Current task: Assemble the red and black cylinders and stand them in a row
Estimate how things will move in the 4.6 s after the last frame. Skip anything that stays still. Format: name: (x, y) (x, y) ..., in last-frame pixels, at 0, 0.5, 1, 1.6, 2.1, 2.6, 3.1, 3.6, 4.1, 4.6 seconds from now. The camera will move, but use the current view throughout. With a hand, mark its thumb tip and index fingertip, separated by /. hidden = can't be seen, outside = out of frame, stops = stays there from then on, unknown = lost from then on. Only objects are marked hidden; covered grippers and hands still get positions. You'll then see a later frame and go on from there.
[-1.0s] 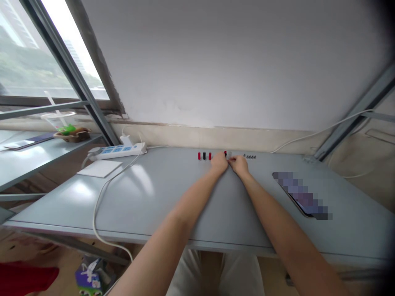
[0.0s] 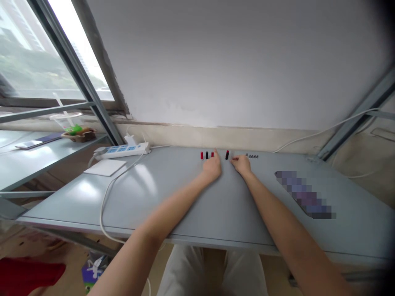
red cylinder: (212, 155) (221, 160) (222, 157) (218, 158) (217, 157) (224, 161) (226, 157) stops
left hand: (218, 165)/(214, 150) (217, 162)/(218, 162) (222, 159)/(222, 162) (221, 158)/(221, 164) (220, 157)/(220, 162) (225, 164)/(225, 164) (226, 161)/(226, 160) (226, 161)/(225, 161) (217, 165)/(216, 159) (210, 163)/(208, 150)
right hand: (230, 160)/(231, 160) (230, 163)/(231, 165) (226, 160)/(225, 165) (222, 160)/(223, 167) (226, 166)/(226, 166) (232, 163)/(233, 163) stops

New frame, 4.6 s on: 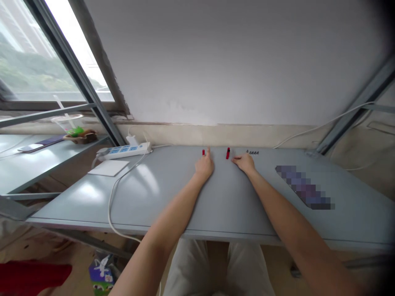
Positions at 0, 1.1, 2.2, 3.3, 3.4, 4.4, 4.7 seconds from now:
red cylinder: (204, 153) (204, 153) (204, 153) (204, 153) (204, 153) (208, 159) (220, 160)
left hand: (211, 160)/(209, 148) (217, 159)/(220, 156) (220, 161)/(219, 161) (227, 162)/(226, 161) (228, 162)/(225, 161) (206, 159)/(209, 158) (216, 159)/(219, 158)
right hand: (232, 160)/(233, 159) (226, 156)/(228, 164) (234, 165)/(234, 164) (233, 162)/(233, 161) (233, 162)/(233, 161) (232, 163)/(234, 166) (225, 157)/(224, 166)

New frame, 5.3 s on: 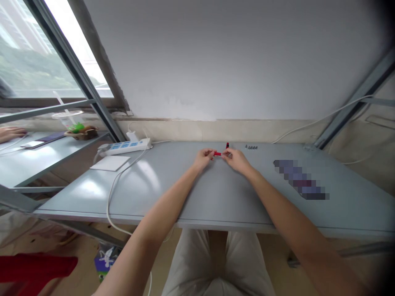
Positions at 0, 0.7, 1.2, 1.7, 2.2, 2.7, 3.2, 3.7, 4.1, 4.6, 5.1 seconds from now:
red cylinder: (218, 154) (221, 157) (226, 154) (226, 155) (221, 156) (222, 156) (223, 156) (224, 158) (221, 154) (203, 149) (203, 149)
left hand: (215, 153)/(218, 152) (223, 158)/(221, 158) (226, 159)/(225, 159) (226, 158)/(227, 154) (218, 157)/(216, 157) (219, 156)/(217, 156) (220, 156)/(218, 157) (222, 157)/(220, 158) (224, 156)/(223, 157) (204, 151)/(204, 152) (204, 155)/(202, 156)
right hand: (223, 157)/(222, 156) (234, 161)/(235, 161) (232, 160)/(233, 160) (231, 161)/(234, 159) (234, 160)/(234, 159) (236, 160)/(235, 159) (237, 160)/(235, 158) (229, 160)/(227, 156) (224, 159)/(224, 158) (234, 158)/(233, 158) (235, 158)/(236, 158)

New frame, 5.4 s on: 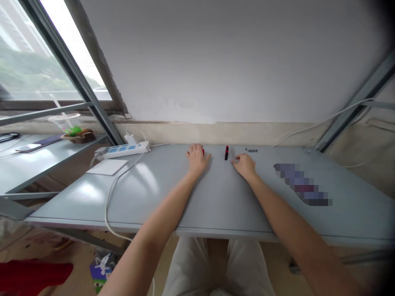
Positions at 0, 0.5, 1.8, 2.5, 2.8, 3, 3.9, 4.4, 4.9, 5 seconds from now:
black cylinder: (226, 156) (226, 155) (222, 159) (224, 160) (225, 155) (220, 155) (208, 153) stops
left hand: (210, 155)/(204, 149) (225, 159)/(226, 154) (218, 157)/(216, 163) (221, 158)/(219, 160) (206, 148)/(208, 151) (197, 148)/(199, 150) (196, 149)/(198, 150) (225, 165)/(225, 151) (225, 158)/(227, 153) (225, 157)/(226, 156)
right hand: (232, 161)/(235, 160) (231, 160)/(233, 159) (234, 161)/(232, 160) (228, 162)/(226, 159) (226, 161)/(227, 160) (219, 161)/(220, 161) (209, 158)/(210, 156) (235, 162)/(235, 159) (232, 165)/(230, 160) (231, 165)/(229, 160)

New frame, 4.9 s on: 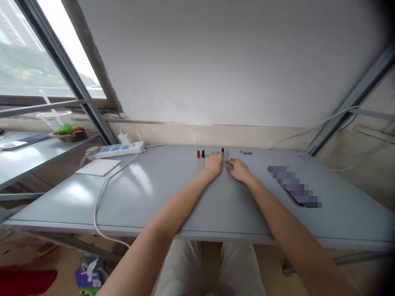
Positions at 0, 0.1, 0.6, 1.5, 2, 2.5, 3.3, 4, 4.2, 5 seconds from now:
red cylinder: (218, 157) (218, 158) (215, 160) (216, 159) (219, 161) (216, 158) (207, 154) stops
black cylinder: (223, 153) (223, 153) (223, 153) (223, 153) (223, 153) (223, 153) (223, 153) hidden hidden (216, 160)
left hand: (221, 160)/(223, 155) (221, 159)/(222, 158) (212, 161)/(211, 162) (213, 159)/(213, 159) (216, 159)/(216, 159) (207, 153)/(207, 153) (193, 150)/(194, 152) (223, 164)/(224, 150) (222, 159)/(225, 150) (215, 163)/(215, 162)
right hand: (227, 167)/(225, 162) (226, 167)/(225, 162) (223, 165)/(223, 161) (228, 156)/(228, 158) (221, 163)/(221, 161) (218, 163)/(218, 162) (208, 159)/(208, 159) (232, 160)/(231, 159) (230, 162)/(228, 159) (224, 162)/(223, 158)

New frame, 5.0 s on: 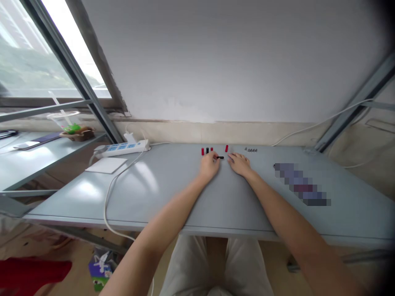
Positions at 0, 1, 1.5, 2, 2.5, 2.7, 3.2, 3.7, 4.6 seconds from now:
left hand: (219, 161)/(220, 159) (218, 158)/(216, 158) (222, 159)/(220, 159) (220, 159)/(219, 159) (222, 159)/(220, 159) (223, 161)/(221, 160) (224, 162)/(223, 161) (211, 151)/(211, 152) (216, 158)/(217, 161)
right hand: (229, 160)/(228, 156) (235, 152)/(234, 155) (228, 155)/(229, 157) (227, 158)/(228, 159) (227, 163)/(225, 160) (227, 163)/(226, 162) (226, 163)/(225, 164) (221, 162)/(222, 161) (219, 158)/(219, 158)

